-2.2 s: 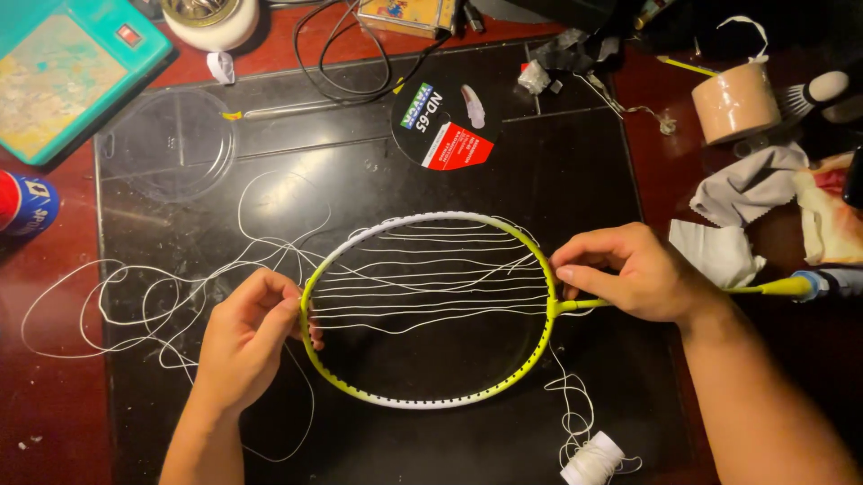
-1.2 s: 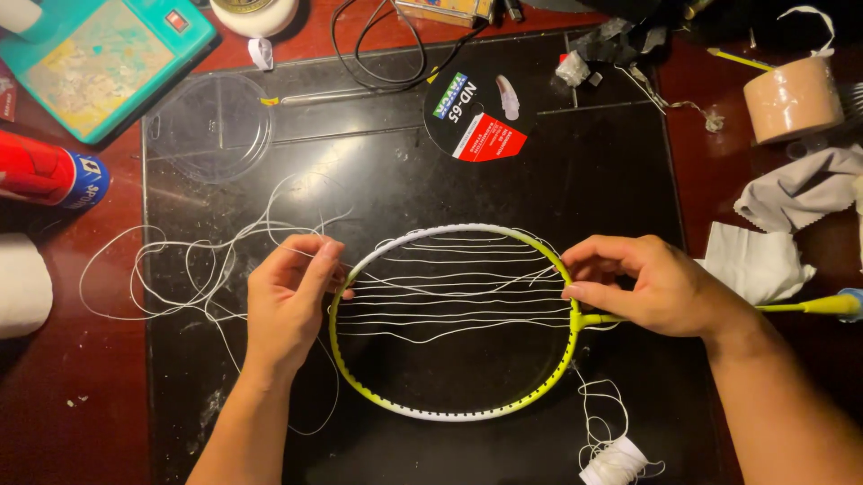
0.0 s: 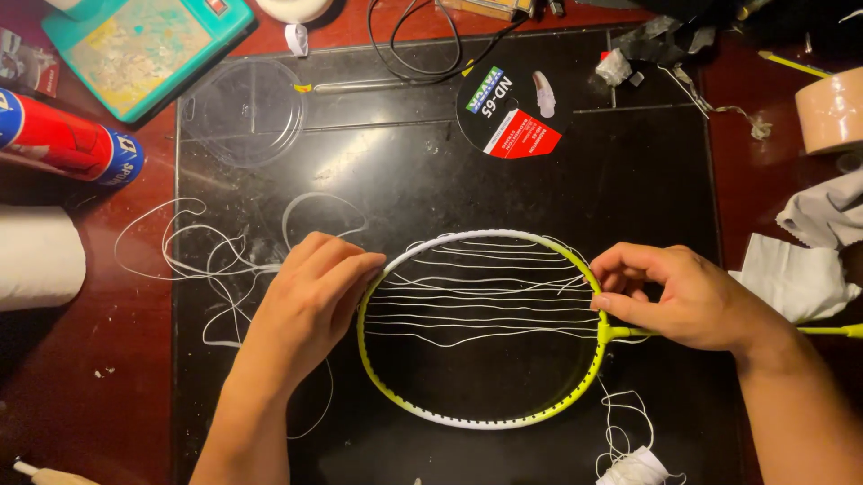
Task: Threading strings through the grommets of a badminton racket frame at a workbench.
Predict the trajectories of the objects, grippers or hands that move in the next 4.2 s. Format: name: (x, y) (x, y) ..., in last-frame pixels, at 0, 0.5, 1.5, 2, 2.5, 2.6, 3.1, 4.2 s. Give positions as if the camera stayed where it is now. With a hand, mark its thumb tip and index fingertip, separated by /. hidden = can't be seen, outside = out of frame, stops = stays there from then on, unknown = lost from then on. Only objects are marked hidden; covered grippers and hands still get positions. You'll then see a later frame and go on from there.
long white racket string: (236, 267) (258, 262) (257, 255) (271, 259) stops
left hand: (371, 278)/(378, 255) (366, 258)/(367, 250) (362, 276)/(355, 262) (371, 297)/(368, 284) (367, 281)/(378, 274) (367, 281)/(377, 276) (363, 287)/(374, 278) (372, 288)/(375, 287)
right hand: (598, 304)/(587, 286) (605, 305)/(592, 287) (614, 286)/(597, 282) (616, 285)/(606, 282) (617, 283)/(610, 282) (619, 283)/(612, 284) (621, 288)/(600, 282) (617, 291)/(605, 286)

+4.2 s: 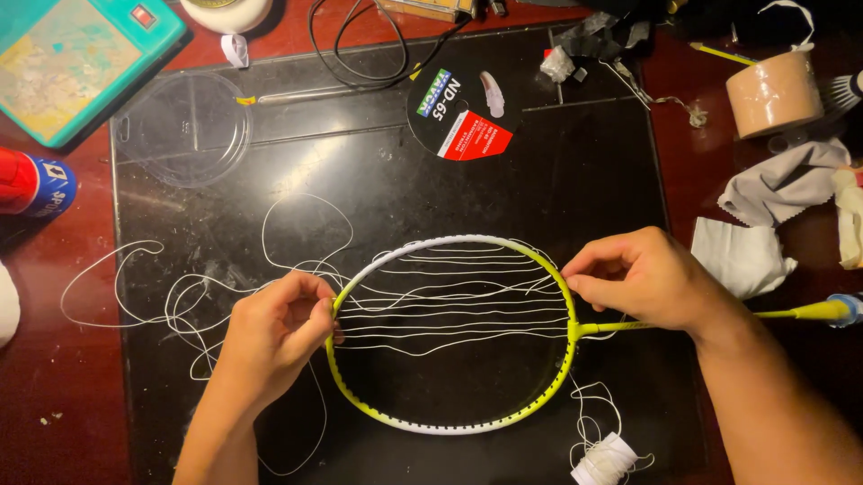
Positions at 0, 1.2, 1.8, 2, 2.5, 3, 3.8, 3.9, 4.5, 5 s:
yellow and white badminton racket: (574, 330) (572, 323) stops
long white racket string: (222, 290) (256, 276) (273, 258) (284, 256) (281, 259) (290, 258) (308, 259) (306, 258) (420, 273) (465, 280)
left hand: (329, 306)/(332, 305) (320, 295)/(325, 297) (313, 289)/(316, 290) (316, 288)/(317, 291) (315, 288)/(317, 292) (317, 289)/(320, 293) (318, 290)/(320, 294) stops
right hand: (573, 286)/(563, 282) (592, 278)/(623, 283) (597, 274)/(582, 257) (662, 229)/(652, 248) (643, 275)/(658, 290) (602, 226)/(611, 218) (564, 267)/(554, 242) (567, 269)/(559, 252) (731, 192)/(727, 164) (646, 207)/(645, 201)

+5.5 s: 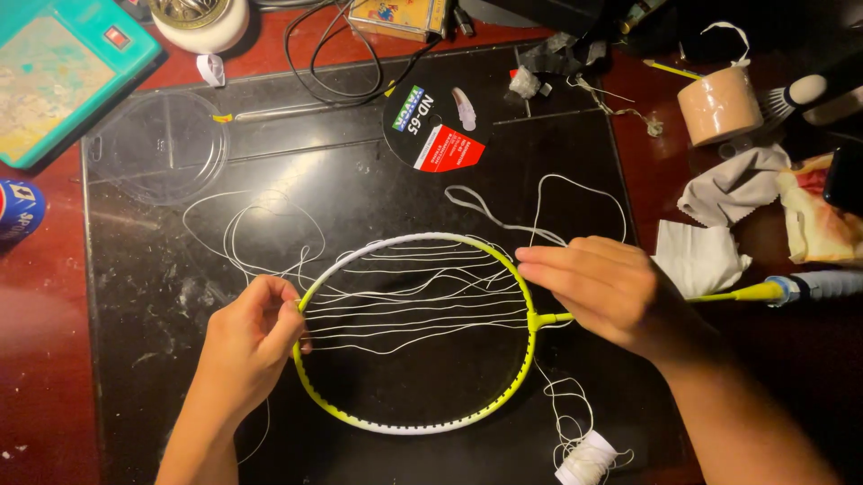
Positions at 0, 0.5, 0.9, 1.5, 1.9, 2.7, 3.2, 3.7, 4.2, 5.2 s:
yellow and white badminton racket: (534, 321) (537, 320) (536, 320) (539, 322) (538, 322) (538, 323) (538, 320) (548, 318) (542, 318) (550, 313)
long white racket string: (438, 272) (476, 273) (489, 275) (490, 282) (534, 257) (608, 222) (607, 202) (624, 175) (610, 184) (550, 233)
left hand: (296, 304)/(298, 308) (298, 304)/(300, 307) (295, 303)/(297, 309) (296, 307)/(297, 310) (297, 307)/(298, 311) (299, 309)/(296, 311) (302, 304)/(301, 308) (308, 306)/(308, 310) (303, 301)/(306, 305) (174, 317)/(158, 291)
right hand: (551, 274)/(534, 252) (722, 176)/(743, 146) (534, 278)/(527, 260) (626, 247)/(646, 176) (652, 187)/(644, 184) (780, 156)/(778, 145) (541, 269)/(534, 254) (640, 177)/(648, 177) (534, 286)/(540, 286) (535, 299)/(551, 287)

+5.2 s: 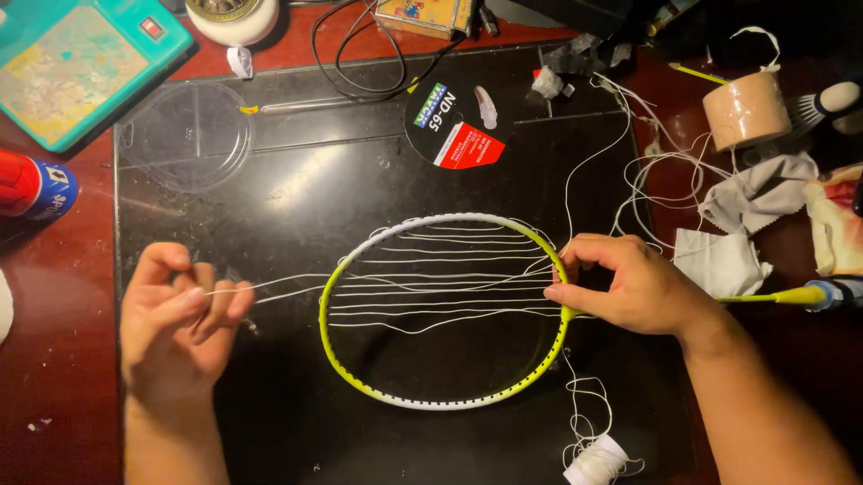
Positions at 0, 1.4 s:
long white racket string: (573, 229) (470, 287)
left hand: (210, 298)/(195, 273) (125, 278)/(124, 272)

